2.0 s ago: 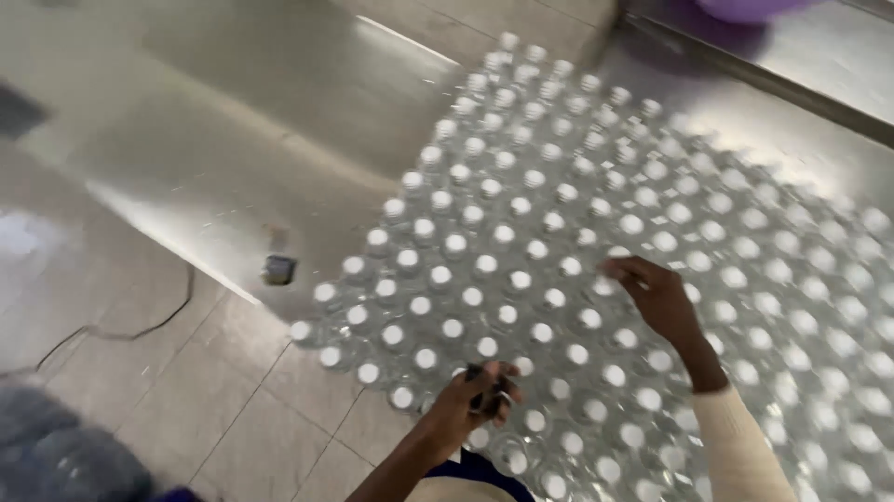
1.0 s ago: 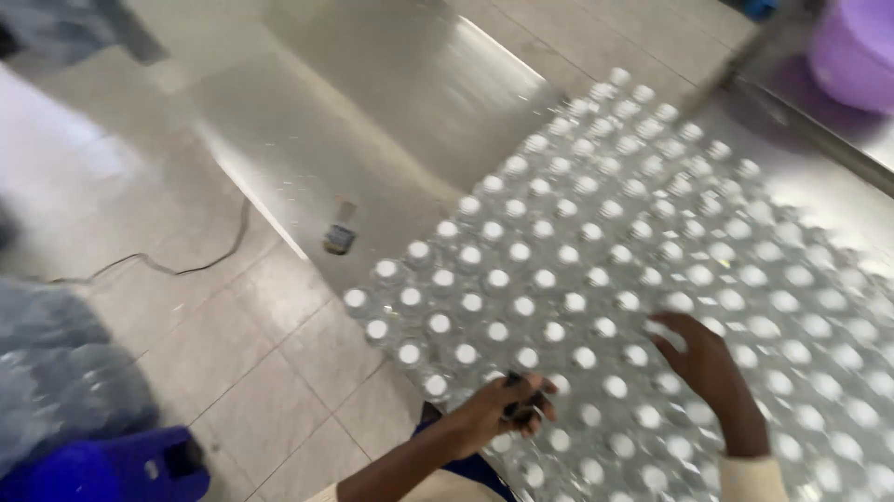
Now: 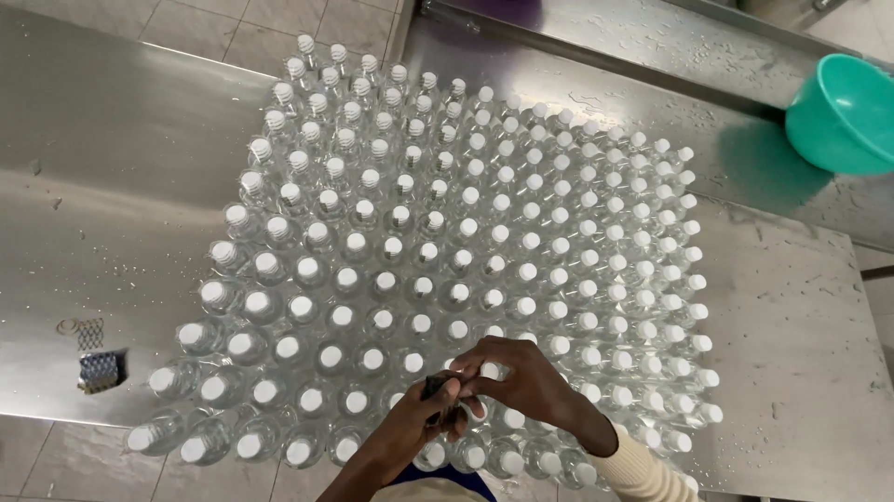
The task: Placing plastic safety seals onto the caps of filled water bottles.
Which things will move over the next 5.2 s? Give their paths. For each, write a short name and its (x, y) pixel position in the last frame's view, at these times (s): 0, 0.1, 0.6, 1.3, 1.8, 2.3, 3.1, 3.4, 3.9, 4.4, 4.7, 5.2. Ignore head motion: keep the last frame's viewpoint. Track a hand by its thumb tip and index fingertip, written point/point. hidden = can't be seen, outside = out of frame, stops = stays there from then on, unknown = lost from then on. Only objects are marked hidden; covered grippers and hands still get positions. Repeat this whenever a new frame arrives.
bunch of patterned plastic seals: (440, 399) (439, 396) (404, 400) (410, 393) (427, 394) (404, 392) (397, 393) (414, 389) (439, 391) (404, 395) (396, 399) (403, 393)
clear patterned cap seal: (460, 376) (459, 370) (501, 215) (503, 234) (503, 234) hidden hidden hidden hidden hidden hidden hidden
clear patterned cap seal: hidden hidden hidden hidden (436, 364) (473, 219) (469, 227) (469, 226) hidden hidden hidden hidden
clear patterned cap seal: hidden hidden hidden hidden hidden hidden hidden hidden (454, 365) (506, 191) (504, 190) (503, 200)
left hand: (455, 380)/(476, 392) (450, 377)/(476, 382) (402, 368)/(430, 372) (409, 365)/(434, 367) (431, 367)/(459, 372) (397, 365)/(427, 363) (387, 368)/(419, 365) (406, 361)/(438, 362) (450, 369)/(473, 378) (402, 369)/(426, 367) (388, 372)/(415, 371) (399, 368)/(425, 366)
right hand: (461, 385)/(453, 367) (464, 376)/(460, 362) (503, 215)/(498, 202) (499, 242)/(499, 214) (438, 370)/(430, 353) (477, 218)/(473, 203) (468, 235)/(473, 221) (459, 317)/(448, 291) (455, 370)/(452, 360) (511, 194)/(506, 179) (508, 190)/(499, 183) (503, 209)/(507, 197)

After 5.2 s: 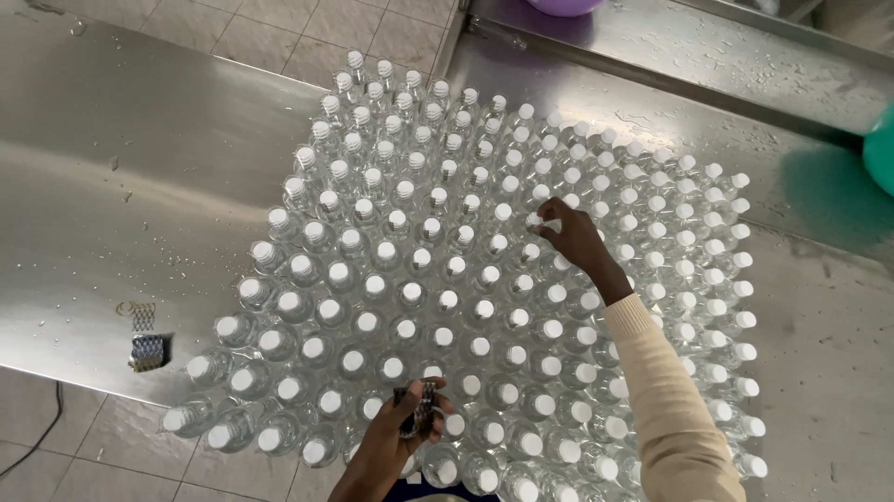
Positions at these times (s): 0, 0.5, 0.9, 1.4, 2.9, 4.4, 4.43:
bunch of patterned plastic seals: (418, 409) (431, 405) (440, 404) (415, 396) (448, 403) (426, 400) (426, 403)
clear patterned cap seal: (534, 222) (499, 216) hidden hidden hidden hidden hidden
clear patterned cap seal: hidden (440, 385) (459, 368) (506, 191) hidden hidden hidden
clear patterned cap seal: hidden hidden hidden hidden (469, 371) (544, 188) (544, 188)
left hand: (416, 383)/(442, 383) (437, 380)/(460, 396) (448, 380)/(467, 384) (409, 373)/(436, 377) (460, 376)/(477, 383) (426, 372)/(451, 379) (427, 372)/(453, 378)
right hand: (535, 230)/(540, 218) (444, 400)/(435, 376) (460, 373)/(451, 359) (510, 186)/(506, 179) (467, 381)/(465, 361) (544, 195)/(546, 165) (541, 196)/(543, 171)

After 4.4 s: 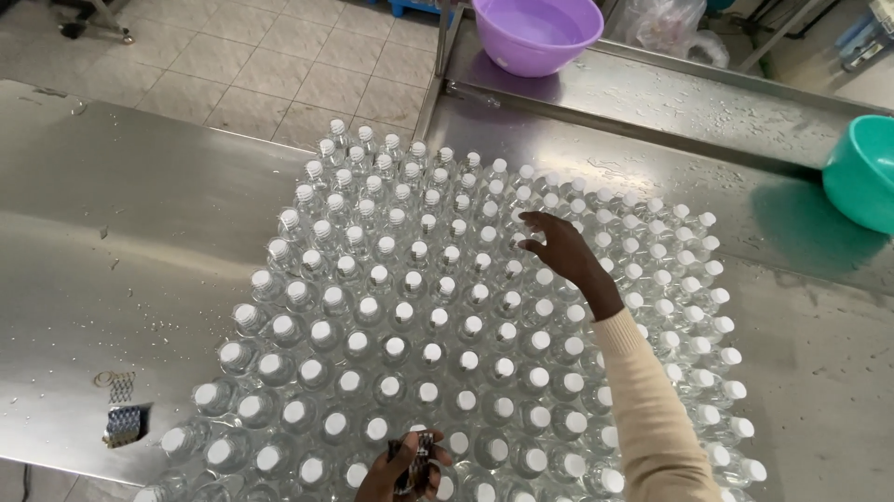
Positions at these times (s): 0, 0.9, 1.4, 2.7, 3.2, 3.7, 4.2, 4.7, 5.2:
bunch of patterned plastic seals: (412, 464) (429, 450) (393, 449) (438, 444) (427, 438) (405, 439) (407, 433) (429, 431) (441, 434)
clear patterned cap seal: hidden (437, 415) (479, 222) hidden hidden hidden hidden hidden hidden
clear patterned cap seal: hidden hidden hidden (447, 411) (464, 345) (520, 200) (521, 210) hidden hidden
left hand: (412, 431)/(440, 435) (433, 425)/(453, 427) (386, 430)/(417, 423) (442, 411)/(465, 404) (426, 413)/(453, 414) (396, 422)/(427, 420) (398, 417)/(427, 416) (424, 406)/(452, 408) (441, 406)/(466, 411)
right hand: (516, 247)/(516, 222) (436, 421)/(427, 405) (485, 218)/(475, 213) (452, 414)/(448, 402) (473, 351)/(463, 346) (522, 204)/(515, 191) (517, 219)/(516, 198) (498, 299)/(481, 276) (467, 385)/(462, 370)

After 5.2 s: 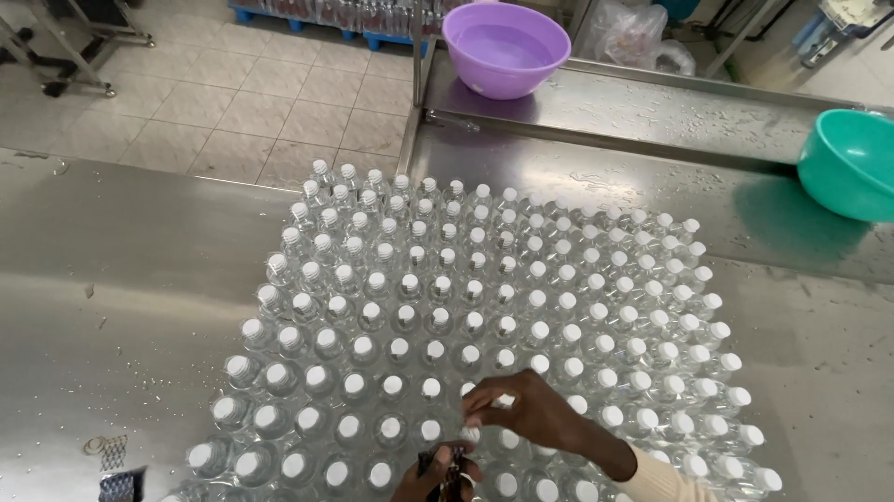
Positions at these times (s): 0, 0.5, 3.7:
bunch of patterned plastic seals: (447, 474) (407, 482) (403, 474)
clear patterned cap seal: (469, 423) (474, 211) hidden
left hand: (445, 445)/(471, 447) (404, 459)/(433, 449) (388, 453)/(418, 446)
right hand: (468, 425)/(462, 409) (477, 213)/(468, 205) (504, 224)/(501, 205)

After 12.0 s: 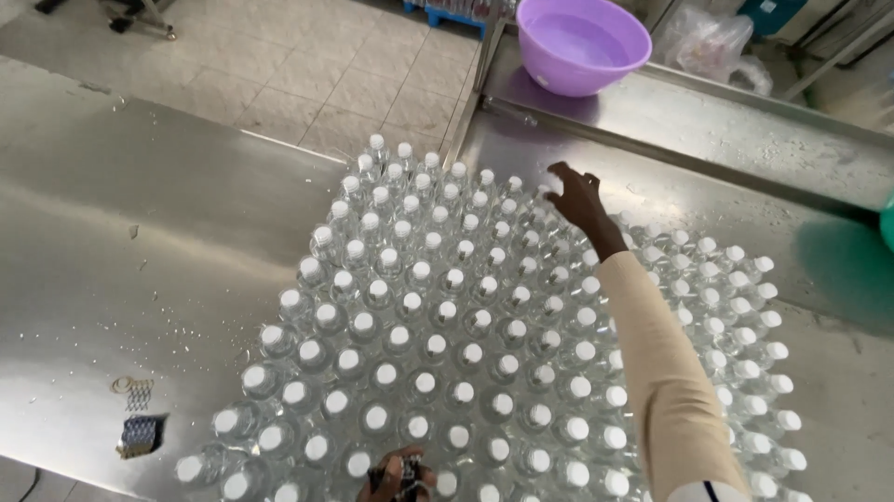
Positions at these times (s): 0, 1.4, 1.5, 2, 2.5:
bunch of patterned plastic seals: (401, 480) outside outside outside outside
left hand: (391, 460)/(416, 451) outside outside outside outside
right hand: (543, 194)/(549, 169) outside outside outside outside

